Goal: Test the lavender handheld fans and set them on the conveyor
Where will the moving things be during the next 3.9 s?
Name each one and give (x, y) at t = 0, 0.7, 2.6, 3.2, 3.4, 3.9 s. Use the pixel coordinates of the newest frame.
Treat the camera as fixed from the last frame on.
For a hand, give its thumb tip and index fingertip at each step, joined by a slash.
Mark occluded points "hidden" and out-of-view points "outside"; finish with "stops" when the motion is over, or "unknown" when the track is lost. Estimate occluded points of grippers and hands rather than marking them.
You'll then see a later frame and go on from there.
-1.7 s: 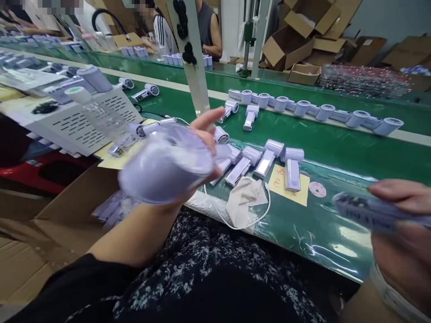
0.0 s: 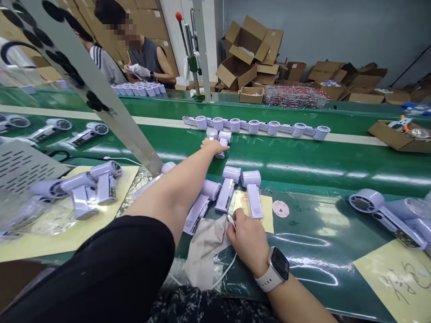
lavender handheld fan: (211, 136) (151, 204) (164, 209) (184, 236) (180, 235) (181, 231)
lavender handheld fan: (224, 142) (160, 202) (248, 229) (231, 248) (228, 249) (225, 253)
white charging cable: (226, 269) outside (134, 242) stops
left hand: (225, 146)/(219, 143) (74, 223)/(158, 210) (147, 227)/(173, 223) (193, 279)/(196, 241) (187, 280)/(193, 238) (189, 258)/(194, 231)
right hand: (233, 225)/(232, 223) (202, 264)/(208, 275) (241, 235)/(240, 218) (232, 256)/(231, 238) (232, 256)/(229, 240) (232, 255)/(226, 245)

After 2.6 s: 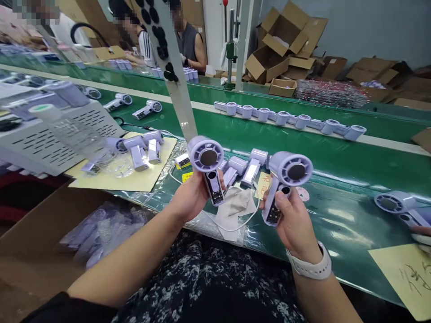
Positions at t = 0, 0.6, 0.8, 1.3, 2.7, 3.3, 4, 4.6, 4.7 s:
lavender handheld fan: (209, 166) (228, 185) (224, 183) (221, 184) (225, 188) (226, 191) (238, 198) stops
lavender handheld fan: (286, 182) (272, 191) (271, 191) (268, 195) (266, 200) (264, 203) (271, 203) (276, 207) (278, 204)
left hand: (207, 168)/(218, 175) (238, 209)/(236, 190) (235, 208)/(234, 188) (232, 199)/(232, 186) (237, 208)/(229, 192) (236, 214)/(230, 196) (235, 200)/(234, 195) (237, 202)/(244, 195) (236, 207)/(239, 189)
right hand: (274, 192)/(269, 185) (265, 205)/(261, 197) (265, 205)/(260, 198) (264, 206)/(256, 202) (264, 203)/(255, 206) (262, 205)/(254, 207) (280, 205)/(269, 202) (285, 199)/(271, 197) (288, 198)/(273, 197)

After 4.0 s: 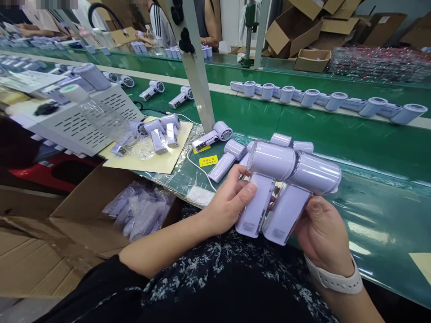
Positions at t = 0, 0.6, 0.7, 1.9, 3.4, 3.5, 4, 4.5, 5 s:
lavender handheld fan: (261, 182) (262, 182) (260, 182) (271, 185) (223, 230) (225, 233) (189, 189) (237, 179) (424, 232)
lavender handheld fan: (299, 190) hidden (320, 193) (325, 195) hidden (250, 249) (279, 224) (305, 201) (394, 211)
left hand: (258, 184)/(254, 179) (260, 187)/(266, 179) (259, 192)/(260, 173) (263, 189)/(256, 181) (231, 206)/(245, 205) (237, 212)/(246, 204) (237, 177)/(226, 165) (234, 202)/(253, 159) (234, 166)/(224, 145)
right hand: (311, 192)/(294, 189) (316, 186)/(298, 184) (319, 186)/(299, 184) (311, 190)/(310, 178) (272, 220)/(256, 211) (278, 242)/(271, 216) unknown

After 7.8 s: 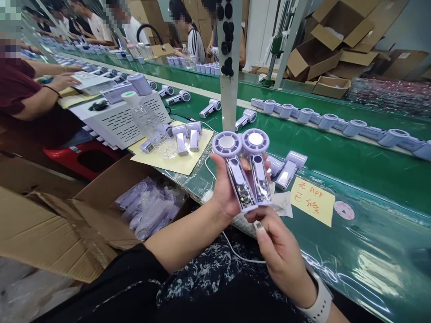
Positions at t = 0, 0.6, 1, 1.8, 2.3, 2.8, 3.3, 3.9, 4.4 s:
lavender handheld fan: (233, 166) (237, 172) (247, 176) (266, 184) (266, 185) (257, 184) (262, 184) (268, 194) (274, 196)
lavender handheld fan: (258, 163) (263, 159) (315, 198) (338, 204) (333, 203) (323, 206) (320, 205) (319, 210) (321, 210)
white charging cable: (242, 257) (262, 251) (273, 230) stops
left hand: (218, 150)/(248, 175) (221, 161)/(256, 171) unknown
right hand: (261, 222)/(257, 236) (292, 206)/(286, 220) (294, 209)/(288, 191) (305, 216)/(304, 200) (306, 214)/(301, 202) (301, 211)/(294, 204) (302, 210)/(295, 202) (320, 204)/(293, 206) (318, 206)/(299, 204)

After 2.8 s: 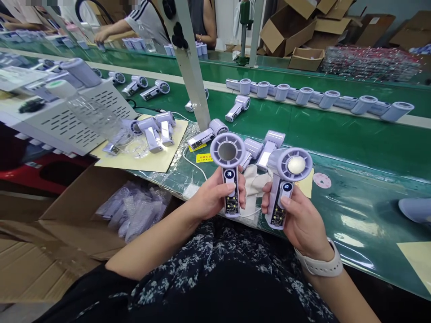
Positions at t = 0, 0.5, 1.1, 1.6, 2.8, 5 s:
lavender handheld fan: (229, 170) (236, 169) (243, 178) (246, 180) (249, 176) (285, 178)
lavender handheld fan: (286, 182) (284, 182) (283, 186) (284, 186) (295, 194) (334, 218)
left hand: (241, 182)/(241, 170) (247, 182)/(242, 172) (241, 170)/(241, 173) (256, 190)/(259, 179) (248, 177)/(256, 174) (294, 184)/(291, 161)
right hand: (277, 190)/(271, 184) (278, 188)/(272, 182) (295, 180)/(270, 186) (292, 182)/(275, 183) (303, 186)/(286, 191) (292, 224)/(299, 195)

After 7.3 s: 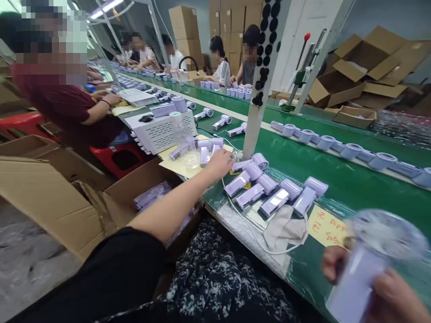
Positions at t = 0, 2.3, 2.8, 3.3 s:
lavender handheld fan: (370, 260) hidden hidden (336, 221)
translucent plastic bag: hidden (13, 286) (1, 263) (141, 185)
left hand: (231, 160)/(231, 159) (51, 267)/(33, 272) (36, 239)/(29, 244) (142, 176)/(124, 176)

